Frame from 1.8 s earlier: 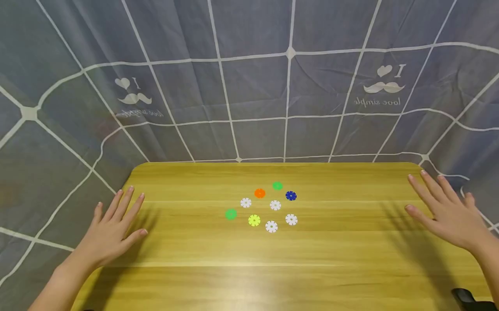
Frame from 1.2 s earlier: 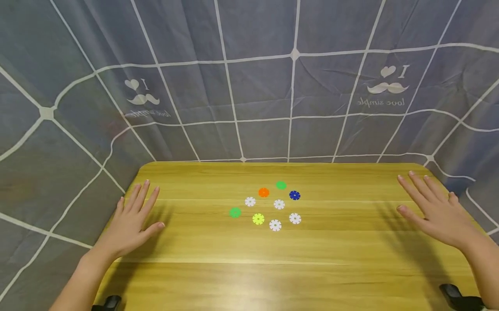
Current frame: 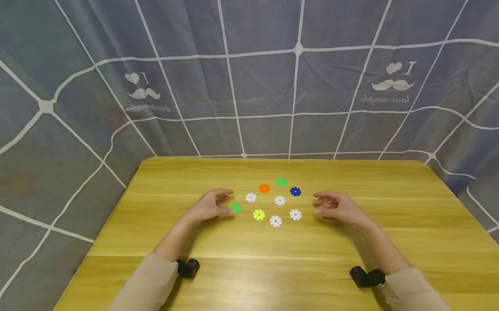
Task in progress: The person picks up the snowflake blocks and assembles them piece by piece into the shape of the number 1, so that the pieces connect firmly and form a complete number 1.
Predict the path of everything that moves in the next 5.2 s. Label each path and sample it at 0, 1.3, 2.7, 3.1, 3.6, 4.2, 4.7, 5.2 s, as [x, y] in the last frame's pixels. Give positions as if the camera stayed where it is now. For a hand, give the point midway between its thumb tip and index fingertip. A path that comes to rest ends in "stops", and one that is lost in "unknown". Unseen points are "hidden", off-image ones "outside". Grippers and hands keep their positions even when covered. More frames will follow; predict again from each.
green snowflake block: [236, 208] [239, 209] [241, 213] [250, 213] [260, 220] [263, 221] [264, 225] [264, 228]
white snowflake block: [296, 214] [294, 215] [291, 214] [284, 213] [277, 214] [275, 216] [274, 219] [274, 220]
left hand: [230, 203] [239, 211] [239, 213] [248, 212] [259, 218] [261, 221] [263, 225] [263, 229]
right hand: [313, 204] [292, 217] [288, 215] [283, 214] [276, 214] [275, 216] [275, 220] [273, 222]

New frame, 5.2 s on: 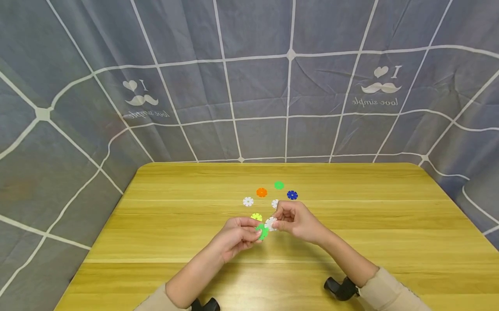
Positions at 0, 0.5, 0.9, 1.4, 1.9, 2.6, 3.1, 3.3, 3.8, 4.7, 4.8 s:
green snowflake block: [262, 232] [262, 234] [265, 228] [264, 234] [262, 236] [259, 239] stops
white snowflake block: [271, 224] [269, 227] [273, 220] [269, 223] [267, 224] [263, 225] [262, 226] stops

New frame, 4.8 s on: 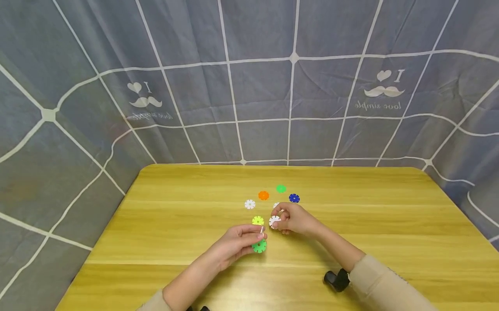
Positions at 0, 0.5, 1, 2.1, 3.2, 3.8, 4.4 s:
white snowflake block: [262, 231] [262, 230] [264, 233] [267, 237] [267, 240] [264, 237] [253, 230]
white snowflake block: [274, 222] [269, 217] [268, 220] [270, 224] [269, 228] [266, 227] [254, 219]
left hand: [262, 233] [262, 231] [264, 232] [267, 234] [267, 235] [263, 228] [252, 221]

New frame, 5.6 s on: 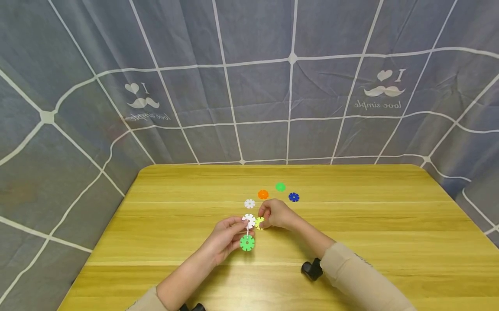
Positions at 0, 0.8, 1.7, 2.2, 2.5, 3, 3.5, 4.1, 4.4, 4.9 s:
green snowflake block: [247, 243] [253, 244] [255, 246] [255, 245] [256, 247] [256, 251] [255, 252] [258, 247] [260, 245] [265, 250]
white snowflake block: [248, 232] [254, 233] [256, 235] [256, 234] [257, 236] [257, 239] [258, 240] [259, 235] [263, 234] [266, 238]
white snowflake block: [249, 221] [256, 222] [259, 224] [259, 223] [260, 225] [259, 228] [261, 228] [263, 223] [266, 222] [268, 227]
yellow snowflake block: [259, 222] [263, 207] [261, 210] [259, 210] [260, 211] [259, 215] [261, 216] [263, 212] [266, 211] [268, 215]
left hand: [247, 222] [254, 224] [257, 225] [257, 224] [257, 226] [258, 230] [259, 231] [260, 226] [263, 225] [266, 221]
right hand: [257, 223] [262, 206] [258, 208] [256, 208] [257, 210] [257, 214] [257, 215] [259, 212] [262, 211] [264, 215]

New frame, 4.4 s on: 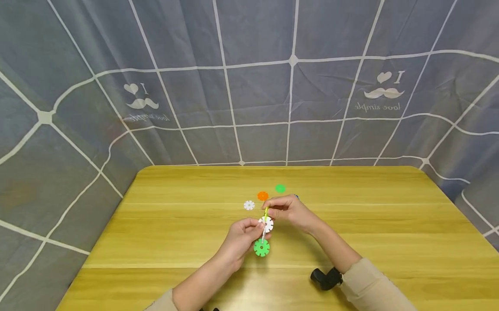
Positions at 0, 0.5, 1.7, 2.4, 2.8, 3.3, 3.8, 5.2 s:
green snowflake block: [261, 247] [266, 252] [261, 254] [261, 257] [262, 256] [263, 257] [264, 258] [263, 268]
white snowflake block: [264, 236] [267, 240] [262, 242] [262, 245] [263, 245] [264, 245] [264, 246] [264, 255]
white snowflake block: [267, 224] [269, 229] [262, 231] [263, 233] [264, 233] [264, 234] [265, 235] [265, 244]
yellow snowflake block: [267, 213] [270, 216] [260, 218] [263, 220] [264, 220] [264, 220] [264, 221] [266, 229]
blue snowflake block: [297, 197] [297, 197] [297, 197] [297, 197] [293, 198] [294, 198] [295, 197] [268, 220]
right hand: [262, 212] [265, 217] [284, 200] [293, 194] [289, 197] [290, 200] [291, 199] [266, 216]

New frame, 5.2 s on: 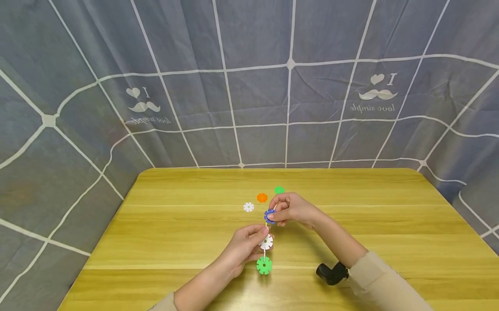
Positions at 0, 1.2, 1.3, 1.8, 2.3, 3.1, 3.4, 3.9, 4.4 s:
left hand: [267, 229] [265, 226] [264, 226] [263, 225] [264, 224] [263, 218] [264, 217] [264, 219] [261, 221]
right hand: [267, 215] [264, 215] [264, 215] [263, 214] [265, 215] [265, 212] [265, 213] [269, 213] [281, 205]

